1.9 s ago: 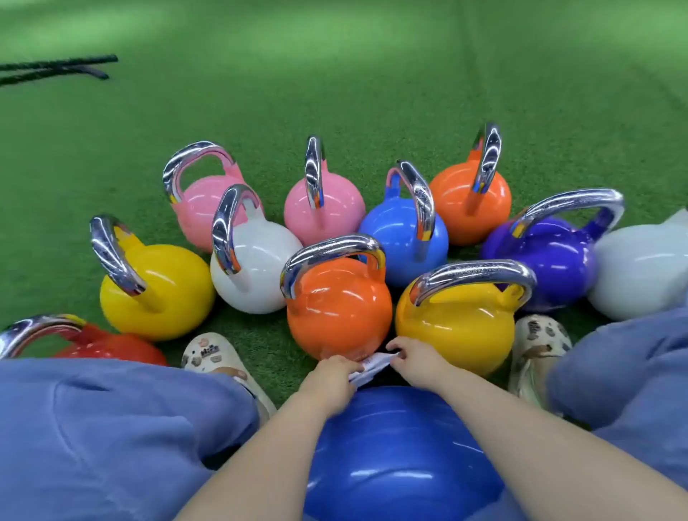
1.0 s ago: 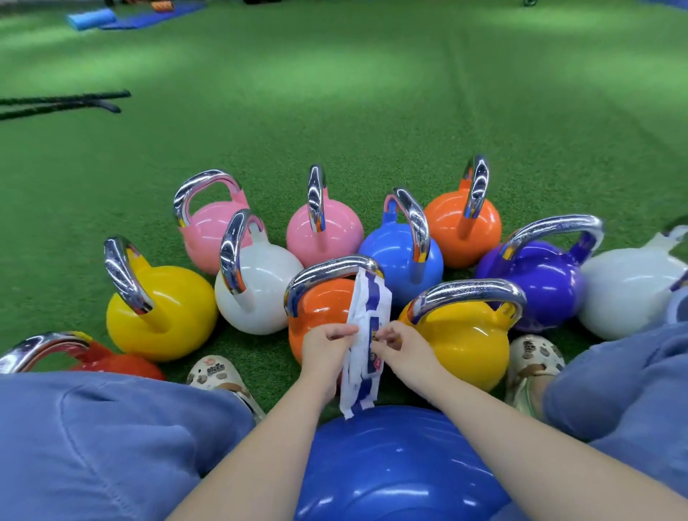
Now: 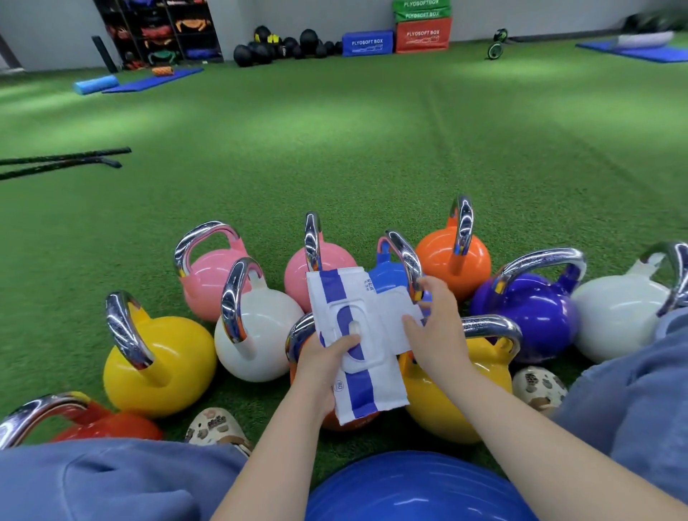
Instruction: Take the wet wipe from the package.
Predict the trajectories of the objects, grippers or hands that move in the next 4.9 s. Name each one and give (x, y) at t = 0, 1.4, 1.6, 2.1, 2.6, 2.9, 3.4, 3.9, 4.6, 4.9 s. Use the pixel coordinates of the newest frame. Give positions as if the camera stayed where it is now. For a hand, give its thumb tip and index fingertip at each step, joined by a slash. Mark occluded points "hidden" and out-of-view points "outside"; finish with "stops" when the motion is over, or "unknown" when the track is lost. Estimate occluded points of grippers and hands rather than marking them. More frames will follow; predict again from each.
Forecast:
white and blue wet wipe package: (357, 342) (335, 333) (328, 336) (340, 329) (339, 338) (342, 351) (383, 433) stops
white wet wipe: hidden (356, 318) (380, 295) (404, 322) (389, 357) (413, 342) (412, 348) (368, 338) (384, 319) (321, 296)
left hand: (361, 338)/(355, 325) (345, 324)/(333, 314) (329, 326)/(318, 316) (319, 300)/(329, 301) (352, 329)/(343, 316) (354, 345)/(344, 327) (352, 335)/(353, 334) (358, 329)/(366, 334) (375, 309)/(387, 309) (292, 291)/(305, 291)
right hand: (409, 316)/(407, 290) (372, 311)/(365, 321) (387, 293)/(385, 297) (394, 310)/(398, 323) (377, 336)/(357, 336) (409, 336)/(409, 343) (410, 333)/(407, 336) (371, 330)/(368, 333) (389, 310)/(390, 315) (343, 280)/(347, 286)

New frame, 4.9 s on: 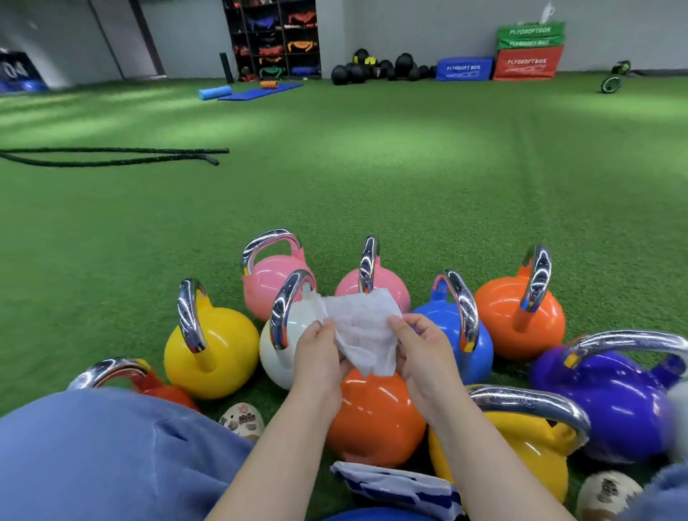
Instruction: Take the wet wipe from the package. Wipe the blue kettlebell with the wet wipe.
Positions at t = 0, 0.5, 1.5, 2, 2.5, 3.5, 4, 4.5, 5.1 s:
white wet wipe: (362, 329) outside outside (43, 520) (81, 520) outside outside outside outside
left hand: (335, 318)/(347, 321) (7, 288)/outside outside outside outside (47, 503)/outside outside outside outside
right hand: (387, 317)/(391, 325) (35, 227)/(36, 240) (46, 494)/(45, 489) (56, 494)/(41, 498) (127, 475)/(101, 490) (80, 501)/(79, 519) outside outside outside

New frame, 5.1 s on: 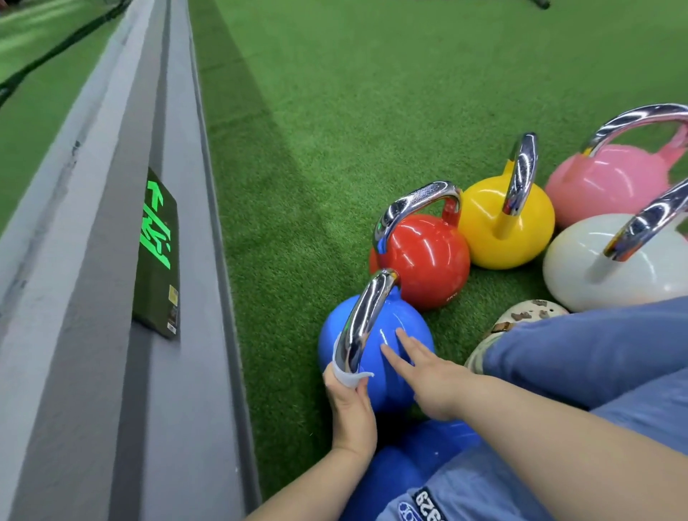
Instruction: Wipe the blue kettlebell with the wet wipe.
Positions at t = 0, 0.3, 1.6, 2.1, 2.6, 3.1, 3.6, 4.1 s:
white wet wipe: (348, 375) (346, 359) (376, 381) (370, 379) (353, 389) (351, 383) (361, 341) (379, 307)
left hand: (361, 383)/(340, 355) (360, 356)/(350, 346) (375, 400)/(364, 398) (365, 371)/(355, 371) (369, 389)/(340, 372) (358, 391)/(337, 378) (372, 346)/(346, 330) (385, 299)/(358, 284)
right hand: (423, 387)/(381, 336) (423, 386)/(380, 336) (408, 379)/(383, 382) (406, 391)/(363, 373) (384, 393)/(346, 373) (371, 383)/(344, 383) (393, 357)/(354, 330) (380, 324)/(361, 312)

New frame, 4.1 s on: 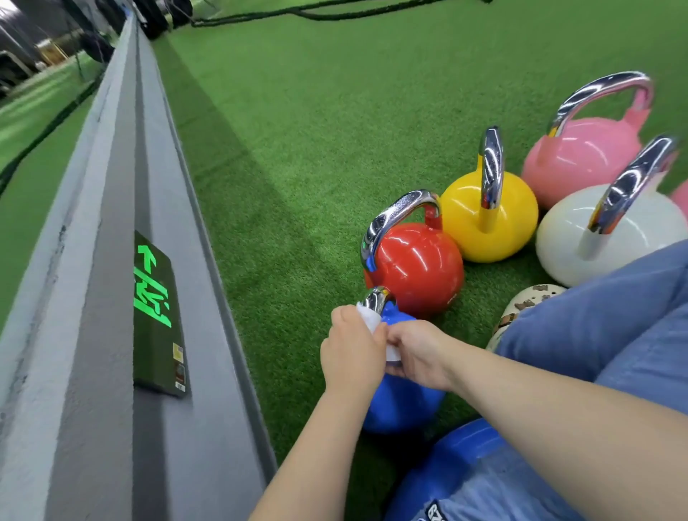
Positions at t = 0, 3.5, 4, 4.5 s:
white wet wipe: (376, 328) hidden (394, 293) (391, 290)
right hand: (381, 344)/(360, 336) (441, 370)/(414, 336) (436, 371)/(409, 340) (435, 371)/(414, 342)

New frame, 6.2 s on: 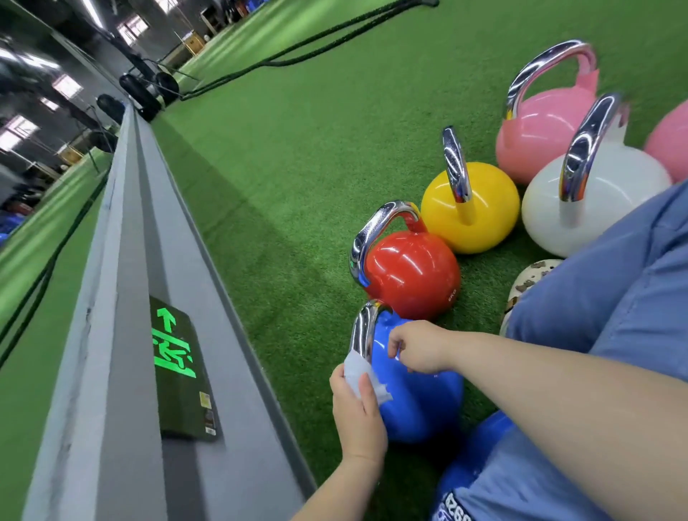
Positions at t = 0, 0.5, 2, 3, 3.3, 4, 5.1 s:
white wet wipe: (363, 376) (386, 427) (401, 434) (425, 441) (428, 428) (432, 432) (376, 336)
left hand: (360, 374)/(345, 363) (399, 430)/(378, 425) (360, 365)/(353, 355) (361, 365)/(358, 357) stops
right hand: (406, 347)/(387, 354) (400, 429)/(395, 419) (390, 428)/(381, 417) (426, 411)/(410, 392) (416, 387)/(413, 381) (419, 416)/(419, 411) unknown

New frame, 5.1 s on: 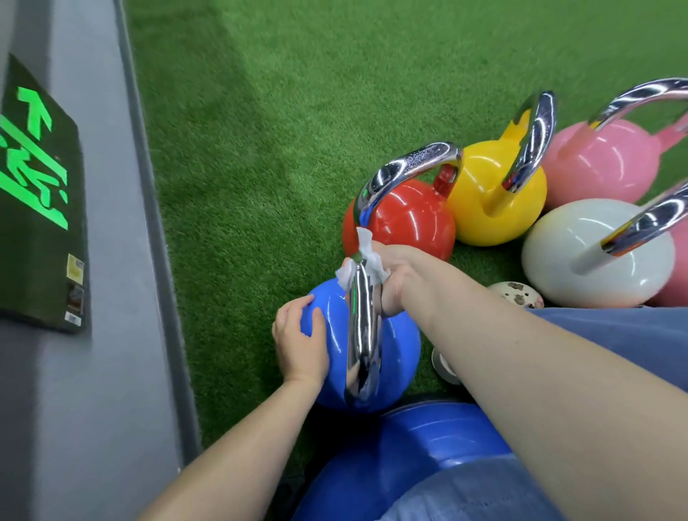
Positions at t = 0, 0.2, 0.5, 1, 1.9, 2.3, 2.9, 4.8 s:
white wet wipe: (365, 296) (363, 275) (386, 287) (360, 256) (371, 258) (356, 263) (364, 252) (371, 267)
left hand: (315, 310)/(313, 300) (314, 309)/(313, 299) (313, 311)/(312, 299) (313, 309)/(311, 298) (317, 307)/(315, 298) (317, 308)/(317, 297) (307, 304)/(308, 290) (377, 280)/(373, 269)

